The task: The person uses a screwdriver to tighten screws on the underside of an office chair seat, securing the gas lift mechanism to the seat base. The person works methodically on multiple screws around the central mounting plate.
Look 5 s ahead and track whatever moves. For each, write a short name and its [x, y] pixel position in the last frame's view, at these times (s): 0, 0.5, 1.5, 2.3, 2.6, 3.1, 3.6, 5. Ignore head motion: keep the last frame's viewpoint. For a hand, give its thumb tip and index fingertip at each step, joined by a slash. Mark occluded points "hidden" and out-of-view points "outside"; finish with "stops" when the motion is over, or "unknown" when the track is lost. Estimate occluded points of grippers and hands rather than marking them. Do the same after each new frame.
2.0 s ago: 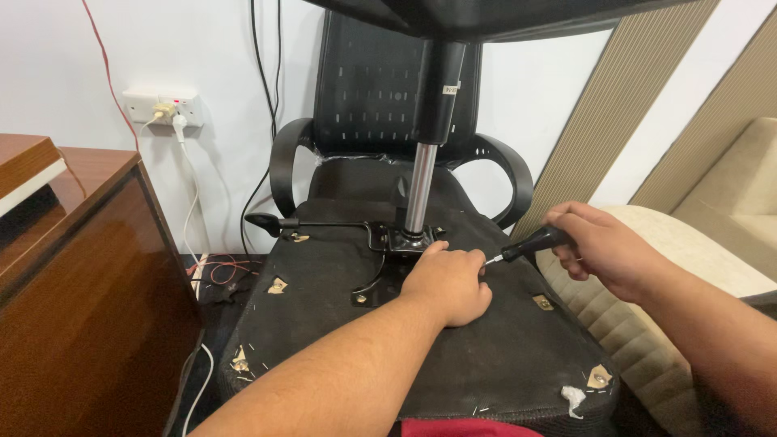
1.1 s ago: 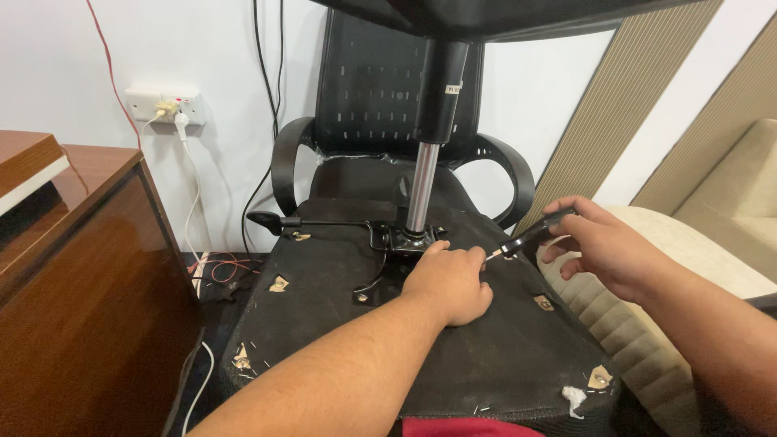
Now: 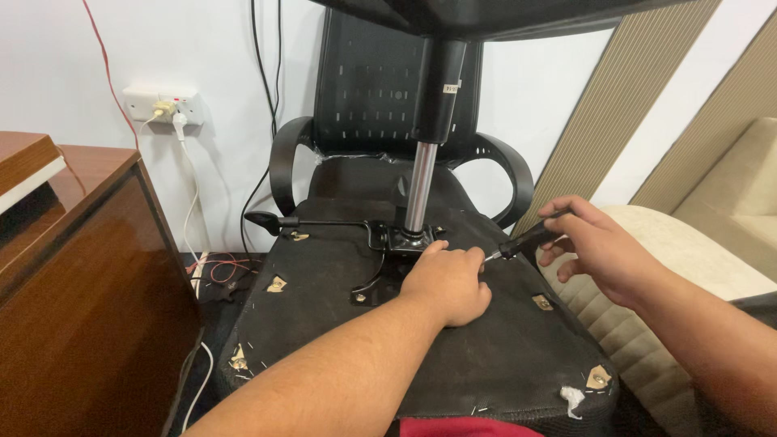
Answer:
black-handled screwdriver: [523, 240] [523, 245] [523, 244] [522, 244] [521, 243] [523, 240] [523, 244] [532, 220]
left hand: [482, 284]/[475, 271] [482, 287]/[474, 272] [484, 288]/[474, 276] [483, 287]/[476, 275] [482, 286]/[475, 273] [483, 287]/[475, 273] [483, 287]/[475, 276] [471, 243]/[462, 233]
right hand: [560, 223]/[546, 221] [552, 209]/[535, 224] [553, 206]/[537, 225] [558, 220]/[540, 222] [553, 211]/[536, 224] [564, 210]/[547, 217] [550, 213]/[541, 220] [576, 188]/[571, 196]

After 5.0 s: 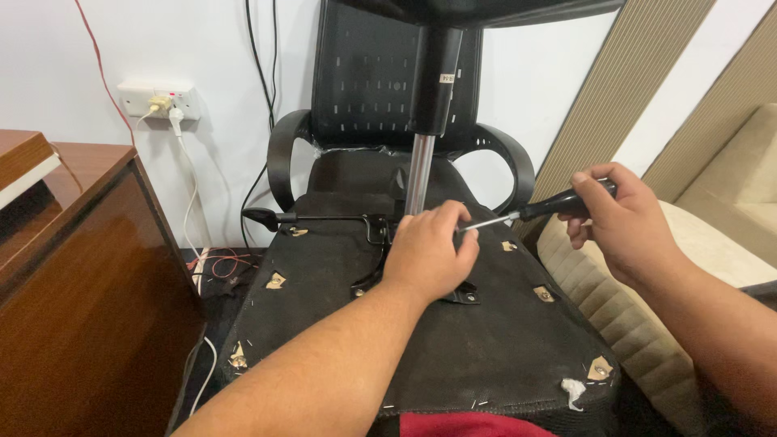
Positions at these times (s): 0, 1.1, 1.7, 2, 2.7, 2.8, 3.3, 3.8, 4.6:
black-handled screwdriver: [534, 210] [441, 181] [384, 194] [311, 212] [313, 225] [315, 223] [321, 229] [323, 230] [331, 232]
left hand: [472, 234]/[463, 224] [459, 166]/[447, 169] [387, 213]/[389, 191] [312, 200]/[308, 181] [297, 200]/[283, 187] [299, 187]/[289, 186] [305, 189]/[300, 198] [312, 192]/[293, 200] [328, 196]/[312, 196]
right hand: [579, 177]/[574, 185] [498, 262]/[503, 198] [481, 324]/[456, 278] [480, 321]/[458, 282] [479, 321]/[456, 284] [479, 321]/[455, 284] [477, 320]/[455, 280] [477, 319]/[455, 278] [472, 316]/[453, 266]

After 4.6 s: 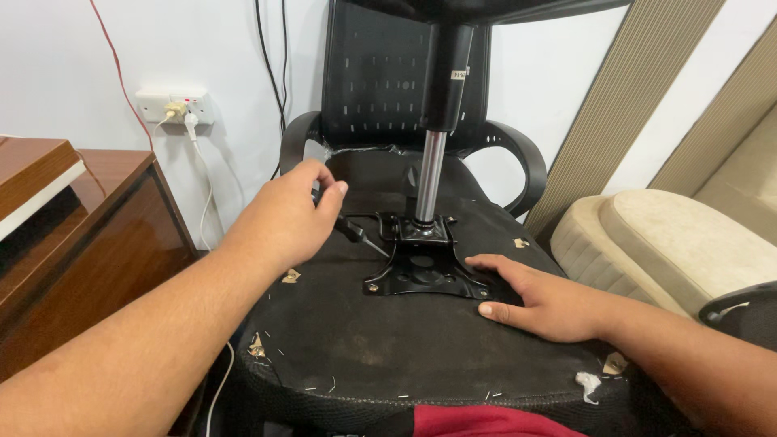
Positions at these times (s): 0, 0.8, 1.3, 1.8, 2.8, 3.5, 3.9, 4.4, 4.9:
left hand: [341, 191]/[326, 191] [345, 207]/[339, 194] [342, 189]/[338, 195] [325, 185]/[302, 204] [328, 186]/[315, 195] [345, 180]/[335, 199] [358, 183]/[340, 198] [334, 200]/[323, 190] [345, 198]/[338, 201]
right hand: [484, 309]/[465, 260] [483, 307]/[464, 263] [483, 308]/[463, 264] [484, 307]/[465, 265] [411, 268]/[405, 224] [367, 268]/[370, 239] [369, 260]/[365, 260] stops

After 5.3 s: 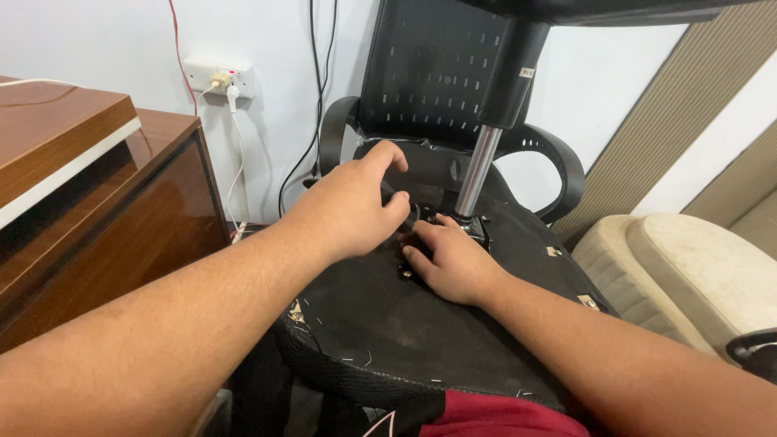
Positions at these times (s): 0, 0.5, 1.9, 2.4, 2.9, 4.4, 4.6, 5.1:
black-handled screwdriver: [404, 212] [405, 221] [386, 212] [387, 211] [393, 210] [379, 213] [378, 210] [384, 208]
left hand: [403, 198]/[393, 169] [416, 196]/[382, 207] [393, 166]/[374, 177] [385, 176]/[377, 173] [385, 187]/[375, 155] [377, 164]/[361, 174] [376, 159]/[356, 172] [382, 171]/[374, 169]

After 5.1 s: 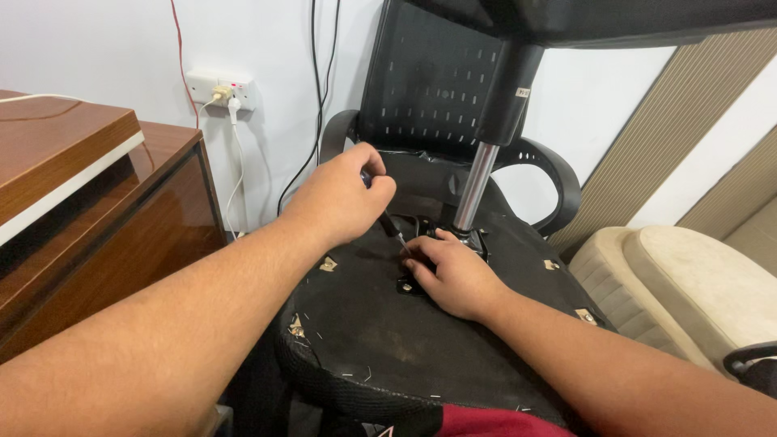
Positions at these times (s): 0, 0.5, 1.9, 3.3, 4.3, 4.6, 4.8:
left hand: [383, 185]/[375, 182] [396, 174]/[367, 184] [390, 178]/[367, 187] [394, 174]/[368, 187] [391, 196]/[381, 191] [400, 194]/[394, 172] [387, 194]/[373, 190]

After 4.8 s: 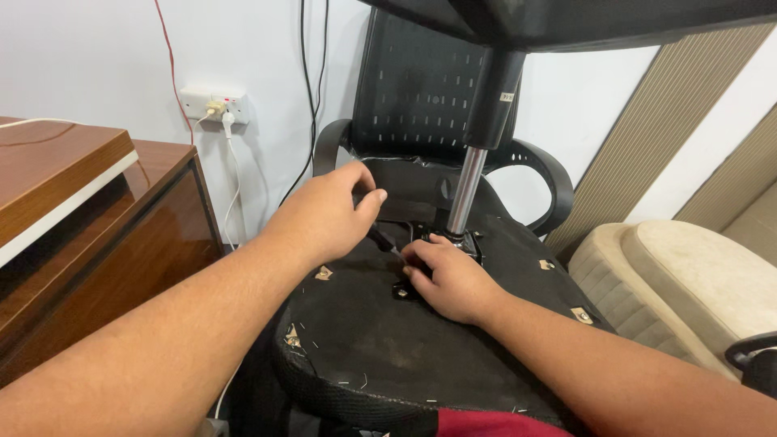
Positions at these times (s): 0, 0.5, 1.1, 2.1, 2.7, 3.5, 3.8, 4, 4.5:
left hand: [375, 201]/[362, 198] [365, 197]/[351, 176] [361, 185]/[337, 201] [367, 208]/[352, 189] [384, 189]/[372, 174] [380, 190]/[382, 171] [381, 201]/[375, 181] [388, 186]/[369, 192] [369, 197]/[360, 182]

